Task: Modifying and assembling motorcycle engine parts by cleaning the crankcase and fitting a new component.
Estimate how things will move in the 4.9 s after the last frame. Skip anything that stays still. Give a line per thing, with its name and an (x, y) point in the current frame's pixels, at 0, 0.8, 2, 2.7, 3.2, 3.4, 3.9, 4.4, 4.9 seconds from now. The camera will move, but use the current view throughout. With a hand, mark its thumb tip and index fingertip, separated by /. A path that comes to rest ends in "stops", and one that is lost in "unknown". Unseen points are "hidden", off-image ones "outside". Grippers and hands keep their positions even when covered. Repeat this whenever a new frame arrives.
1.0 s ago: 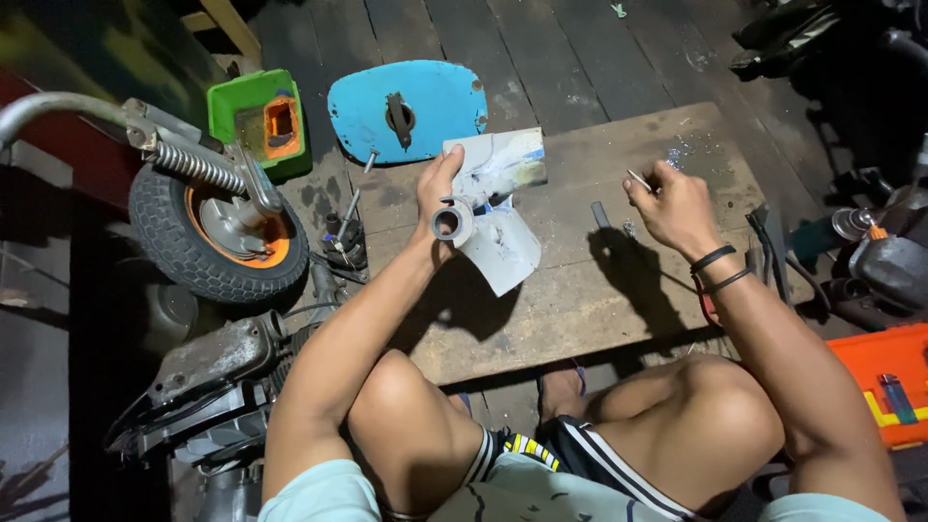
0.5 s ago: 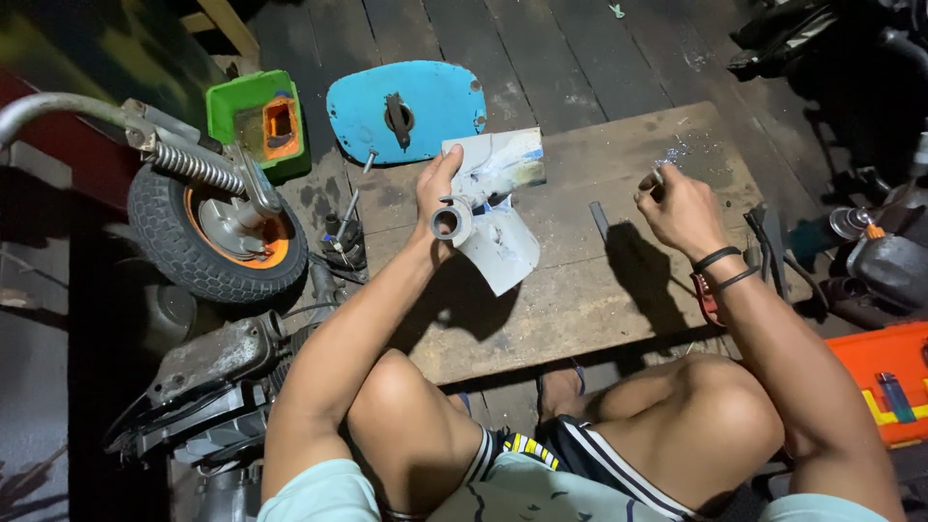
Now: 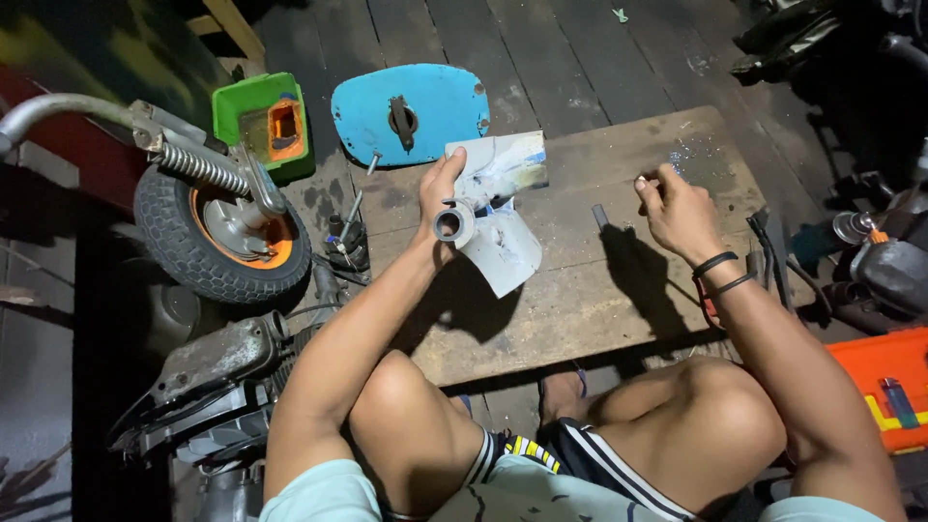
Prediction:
gray metal finned part with round socket: (493, 209) (491, 207) (492, 206) (491, 207) (505, 209) (505, 210) (476, 223) (480, 220) (484, 218)
thin metal rod: (652, 183) (636, 188) (621, 201) (602, 221) (609, 156) (622, 149) (579, 182) (576, 191) (579, 194)
left hand: (471, 148)/(466, 146) (473, 142)/(461, 144) (468, 143)/(459, 141) (473, 142)/(461, 141) (486, 149)/(477, 149) (472, 165)/(485, 162) (447, 173)/(457, 170) (447, 173)/(462, 177) (450, 171)/(464, 174)
right hand: (643, 186)/(644, 183) (626, 190)/(622, 191) (616, 207)/(611, 194) (600, 222)/(591, 217) (589, 150)/(600, 166) (554, 130)/(555, 118) (505, 169)/(500, 168) (501, 177)/(503, 171) (504, 178)/(501, 176)

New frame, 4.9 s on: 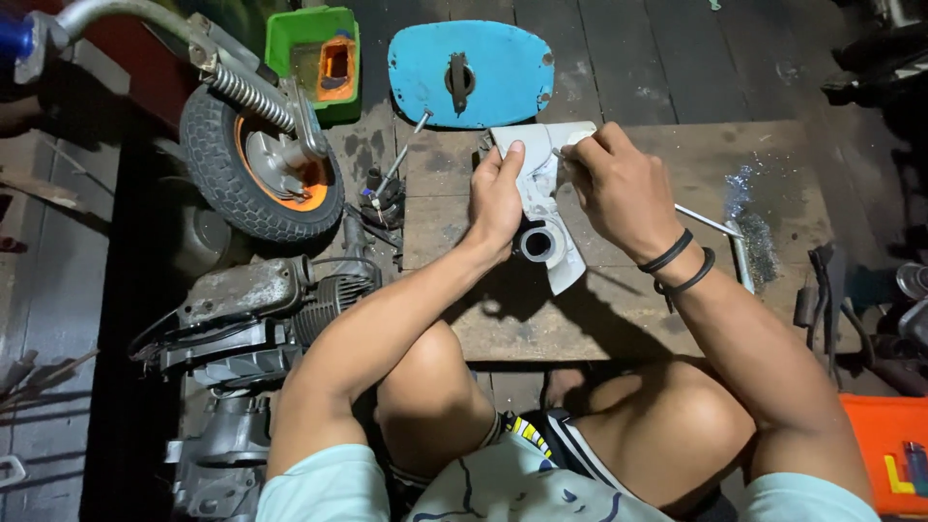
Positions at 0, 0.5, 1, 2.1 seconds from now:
right hand: (575, 164)/(572, 161) (581, 163)/(580, 162) (555, 181)/(554, 178) (553, 164)/(558, 172)

